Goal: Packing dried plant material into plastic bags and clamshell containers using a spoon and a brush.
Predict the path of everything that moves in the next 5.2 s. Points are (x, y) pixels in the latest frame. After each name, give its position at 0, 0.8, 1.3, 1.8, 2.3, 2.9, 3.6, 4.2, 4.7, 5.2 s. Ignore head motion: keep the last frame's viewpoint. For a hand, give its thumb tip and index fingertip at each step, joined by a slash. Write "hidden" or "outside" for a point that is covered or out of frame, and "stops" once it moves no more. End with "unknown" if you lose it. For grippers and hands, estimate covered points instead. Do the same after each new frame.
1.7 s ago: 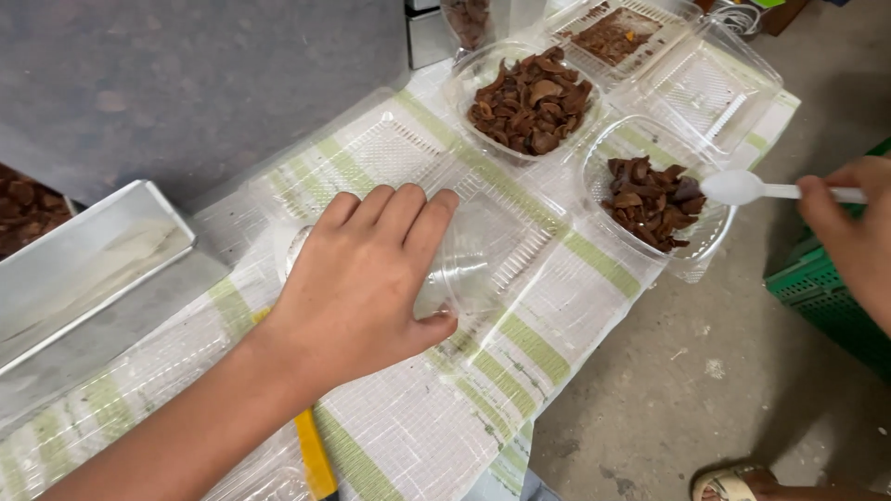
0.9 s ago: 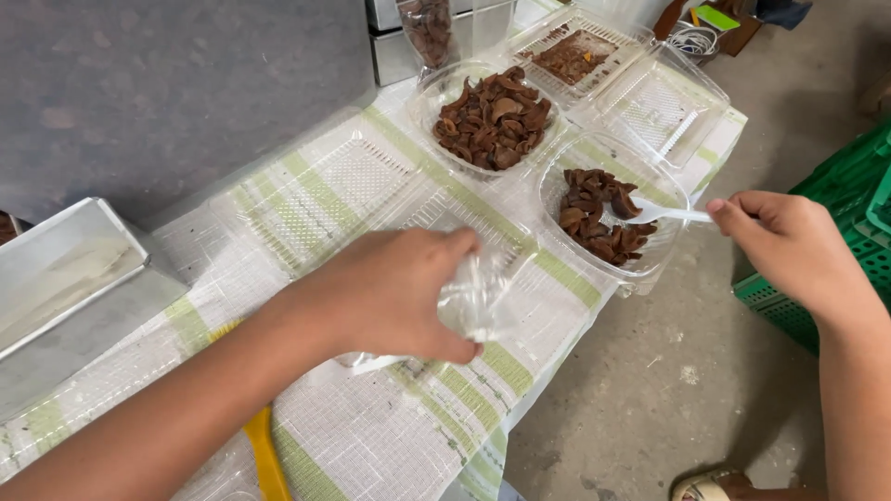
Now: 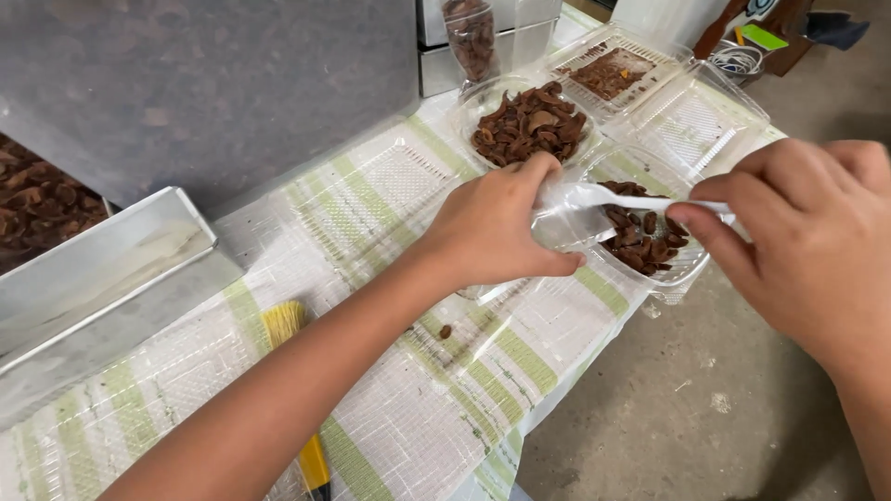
white plastic spoon: (643, 203) (688, 223) (679, 213) (655, 201) (721, 184) (662, 221) (627, 229) (680, 222) (672, 211) (658, 213)
clear plastic bag: (546, 230) (524, 202) (530, 211) (540, 230) (532, 219) (526, 227) (530, 235) (521, 228) stops
left hand: (583, 269)/(560, 195) (554, 244)/(532, 140) (552, 254)/(537, 156) (561, 272)/(548, 171) (566, 265)/(547, 165) (557, 271)/(542, 179) (560, 282)/(546, 177) (555, 274)/(536, 171) stops
right hand: (679, 201)/(706, 192) (718, 211)/(716, 234) (708, 198)/(703, 232) (678, 186)/(682, 211) (757, 168)/(788, 187) (684, 205)/(705, 239) (662, 223)/(695, 228) (722, 203)/(757, 234) (705, 195)/(735, 239) (686, 204)/(710, 246)

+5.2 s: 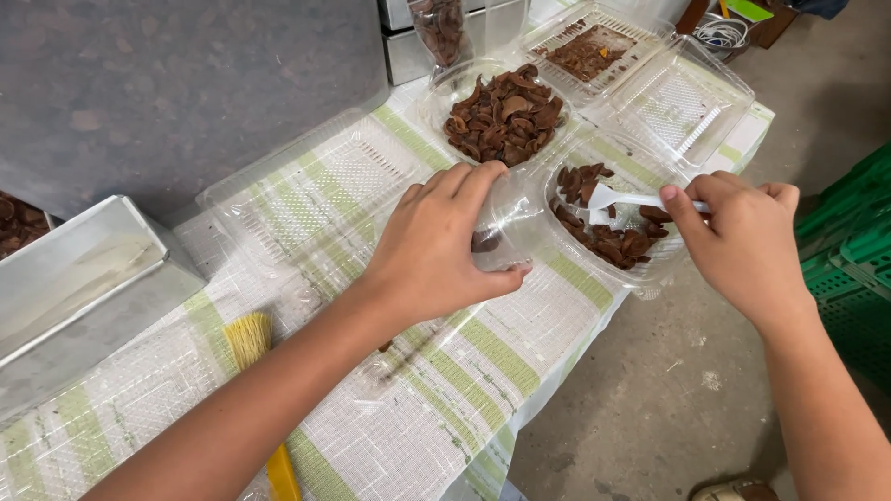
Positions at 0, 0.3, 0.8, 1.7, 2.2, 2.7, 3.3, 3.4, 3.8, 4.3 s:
white plastic spoon: (640, 199) (659, 189) (621, 215) (661, 190) (654, 199) (682, 184) (633, 218) (634, 215) (663, 198) (594, 240)
left hand: (527, 276)/(504, 165) (529, 274)/(505, 167) (532, 281)/(512, 171) (533, 278)/(507, 165) (535, 277)/(510, 171) (542, 270)/(516, 155) (537, 249)/(510, 177) (531, 255)/(503, 173) (531, 277)/(501, 175) (546, 284)/(511, 177)
right hand: (669, 188)/(694, 232) (693, 178)/(731, 228) (652, 198)/(682, 237) (688, 190)/(716, 201) (700, 187)/(744, 234) (722, 193)/(762, 217) (667, 209)/(689, 229) (668, 206)/(687, 239) (707, 189)/(767, 240) (644, 247)/(670, 237)

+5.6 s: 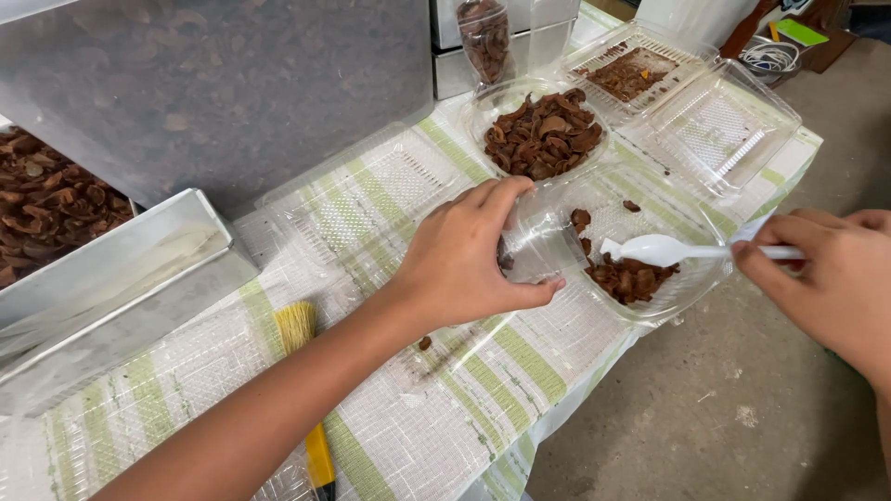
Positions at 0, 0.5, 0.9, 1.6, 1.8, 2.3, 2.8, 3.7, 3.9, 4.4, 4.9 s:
white plastic spoon: (703, 252) (668, 242) (679, 235) (627, 242) (641, 231) (691, 225) (624, 237) (733, 230) (722, 242) (671, 261) (663, 234)
clear plastic bag: (519, 244) (520, 243) (529, 250) (521, 246) (522, 241) (523, 239) (521, 242) (514, 247) (529, 263) (530, 267) (526, 259)
clear round clamshell container: (638, 242) (624, 246) (628, 248) (624, 247) stops
left hand: (562, 288)/(532, 182) (561, 290)/(533, 184) (562, 295)/(538, 197) (545, 282)/(529, 201) (537, 281)/(526, 201) (549, 282)/(530, 196) (556, 296)/(528, 190) (554, 298)/(524, 195) (560, 312)/(545, 209) (564, 308)/(537, 209) (564, 302)/(532, 204)
right hand: (744, 241)/(765, 265) (704, 235)/(749, 277) (710, 222)/(742, 251) (653, 236)/(680, 272) (675, 234)/(697, 271) (725, 223)/(761, 246) (659, 236)/(680, 256) (762, 222)/(791, 232) (746, 231)/(778, 225) (689, 251)/(722, 264) (692, 221)/(724, 251)

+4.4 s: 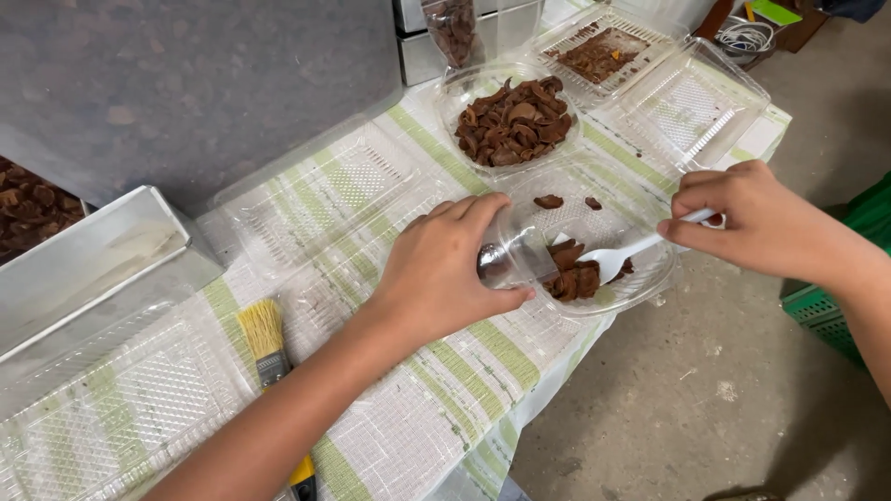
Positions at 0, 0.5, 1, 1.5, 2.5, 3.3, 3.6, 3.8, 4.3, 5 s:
white plastic spoon: (643, 244) (635, 217) (613, 207) (653, 222) (607, 210) (607, 224) (605, 223) (594, 227) (576, 239) (606, 186)
clear plastic bag: (501, 255) (496, 247) (497, 247) (491, 236) (490, 236) (414, 187) (457, 198) (473, 213) (455, 190) (465, 207)
left hand: (535, 296)/(506, 195) (534, 289)/(501, 191) (534, 292)/(498, 189) (526, 280)/(496, 181) (521, 282)/(493, 183) (482, 218)/(422, 120) (512, 230)/(478, 171) (514, 246)/(477, 160) (502, 228)/(446, 130) (505, 245)/(462, 151)
right hand: (660, 233)/(693, 245) (663, 203)/(694, 232) (643, 202)/(676, 221) (685, 199)/(714, 225) (646, 210)/(685, 250) (646, 217)/(698, 276) (638, 220)/(683, 269) (619, 238)/(652, 258) (598, 259)/(631, 259) (644, 211)/(664, 228)

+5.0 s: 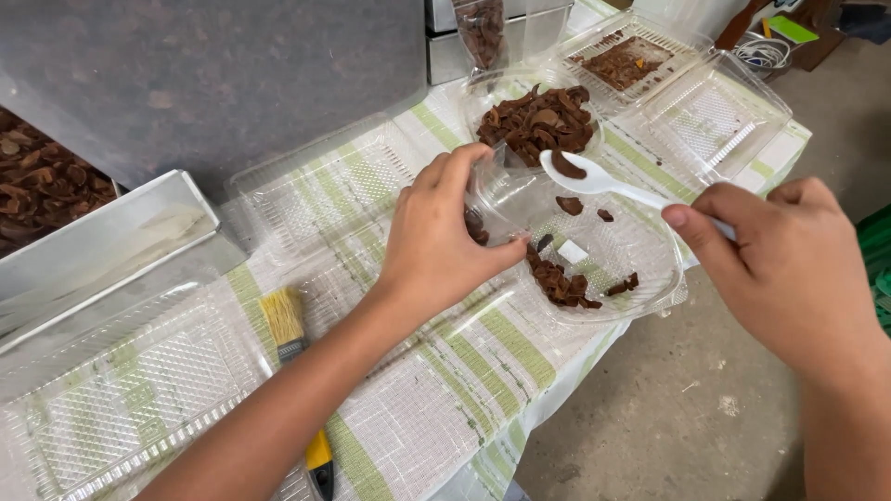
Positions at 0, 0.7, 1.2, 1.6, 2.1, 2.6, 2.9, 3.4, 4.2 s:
white plastic spoon: (629, 192) (638, 231) (619, 240) (636, 200) (644, 279) (600, 294) (597, 301) (589, 303) (628, 293)
clear plastic bag: (490, 206) (490, 201) (492, 199) (493, 201) (497, 204) (495, 204) (494, 207) (493, 205) (503, 221)
left hand: (528, 245)/(490, 151) (532, 243)/(489, 148) (530, 242)/(488, 145) (532, 248)/(493, 148) (535, 248)/(496, 151) (537, 247)/(497, 153) (533, 246)/(495, 152) (534, 244)/(498, 154) (542, 263)/(516, 167)
right hand: (667, 218)/(685, 236) (660, 239)/(689, 235) (649, 258)/(672, 278) (676, 226)/(705, 239) (678, 298)/(701, 301) (626, 320)/(645, 317) (624, 331)/(646, 331) (618, 338)/(644, 344) (653, 320)/(641, 294)

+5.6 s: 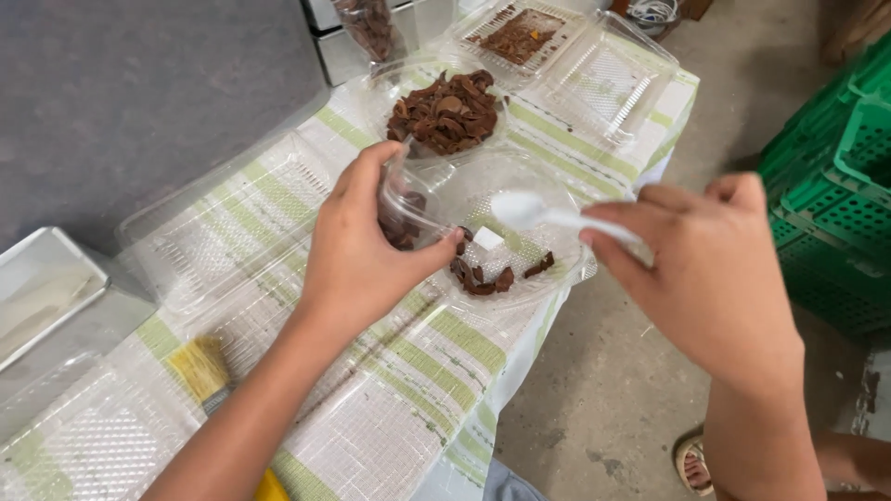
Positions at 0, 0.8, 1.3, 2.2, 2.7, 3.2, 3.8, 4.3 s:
white plastic spoon: (568, 220) (524, 234) (528, 197) (542, 258) (526, 224) (502, 225) (547, 170) (547, 170)
right hand: (582, 232)/(580, 205) (546, 251)/(543, 236) (566, 213)/(561, 191) (567, 251)/(573, 271) (552, 230)/(547, 225) (530, 239)/(523, 227) (575, 192)/(567, 176) (586, 198)/(577, 180)

